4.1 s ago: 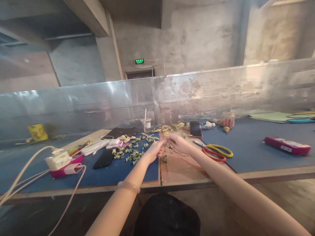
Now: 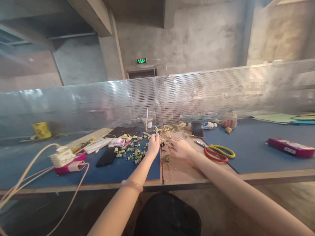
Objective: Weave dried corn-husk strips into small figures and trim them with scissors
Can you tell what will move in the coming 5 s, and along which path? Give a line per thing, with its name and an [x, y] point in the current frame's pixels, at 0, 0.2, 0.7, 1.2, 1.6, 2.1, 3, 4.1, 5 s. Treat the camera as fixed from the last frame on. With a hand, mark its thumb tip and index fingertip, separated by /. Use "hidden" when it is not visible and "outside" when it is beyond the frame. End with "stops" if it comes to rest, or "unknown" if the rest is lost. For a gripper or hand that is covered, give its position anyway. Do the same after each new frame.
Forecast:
partly woven corn-husk strip figure: [157, 133] [159, 133] [165, 137] [167, 138] stops
left hand: [158, 133]/[160, 138] [161, 134]/[162, 138] [165, 138]/[164, 140] [167, 142]/[167, 143] [168, 140]/[167, 143] [167, 142]/[168, 143] [167, 141]/[168, 142] [167, 146]/[169, 144] [170, 144]/[170, 141]
right hand: [170, 147]/[167, 142] [168, 145]/[169, 146] [172, 141]/[169, 142] [172, 142]/[170, 142] [172, 142]/[171, 142] [174, 143]/[169, 141] [174, 141]/[168, 140] [171, 143]/[172, 143] [172, 139]/[168, 136]

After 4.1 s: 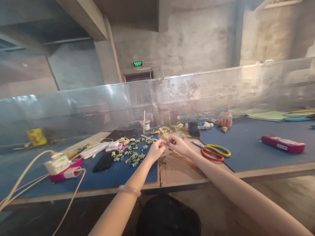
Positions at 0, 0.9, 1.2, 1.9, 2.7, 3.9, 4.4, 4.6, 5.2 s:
right hand: [168, 144]/[169, 144] [169, 140]/[165, 138] [168, 142]/[165, 141] [168, 143]/[163, 142] [169, 141]/[164, 140] [169, 139]/[170, 142] [168, 140]/[169, 142] [168, 140]/[169, 144] [170, 138]/[172, 143]

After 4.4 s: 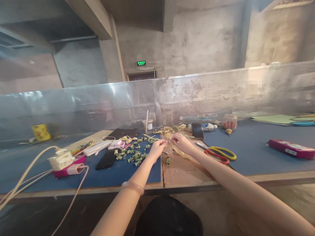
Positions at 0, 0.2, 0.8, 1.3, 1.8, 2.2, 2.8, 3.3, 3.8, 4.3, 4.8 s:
partly woven corn-husk strip figure: [168, 140] [169, 140] [170, 141] [170, 141] [170, 141] [170, 141] [171, 146] [167, 141] [168, 140] [172, 139] [171, 136]
right hand: [172, 140]/[173, 143] [171, 140]/[173, 144] [174, 139]/[175, 143] [176, 138]/[178, 142] [175, 138]/[178, 142] [178, 136]/[179, 137] [173, 138]/[168, 136] [180, 133]/[179, 137] [171, 140]/[172, 144] [173, 134]/[176, 141] [172, 133]/[174, 140]

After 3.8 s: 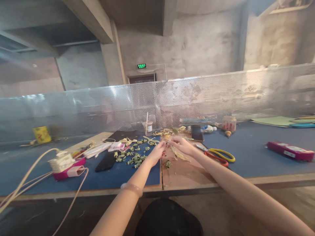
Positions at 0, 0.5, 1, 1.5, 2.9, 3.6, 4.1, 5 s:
partly woven corn-husk strip figure: [167, 142] [171, 141] [170, 138] [171, 137] [172, 143] stops
left hand: [168, 144]/[168, 147] [164, 138]/[164, 140] [170, 141]/[169, 144] [172, 140]/[173, 142] [171, 141]/[174, 148] [173, 146]/[173, 152] [173, 144]/[174, 150] [170, 141]/[169, 148]
right hand: [170, 142]/[172, 146] [172, 137]/[175, 143] [171, 135]/[173, 142] [173, 140]/[171, 141] [174, 151]/[169, 148] [173, 142]/[174, 148] stops

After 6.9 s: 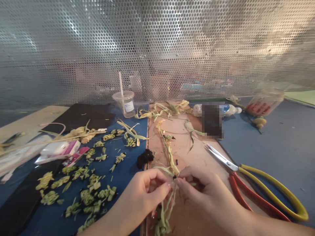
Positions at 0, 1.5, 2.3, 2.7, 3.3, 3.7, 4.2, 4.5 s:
partly woven corn-husk strip figure: [173, 181] [170, 178] [171, 179] [175, 183] [177, 196] [175, 181] [172, 180] [163, 169]
left hand: [172, 184]/[170, 192] [168, 175]/[167, 186] [169, 176]/[169, 183] [174, 181]/[171, 187] [175, 187]/[170, 191] [171, 179]/[174, 176] [174, 184]/[169, 193] [165, 172]/[159, 180]
right hand: [177, 182]/[176, 189] [179, 195]/[183, 190] [180, 196]/[186, 197] [181, 198]/[179, 193] [184, 208]/[176, 208] [183, 176]/[180, 182] [177, 186]/[175, 188] [177, 194]/[173, 199]

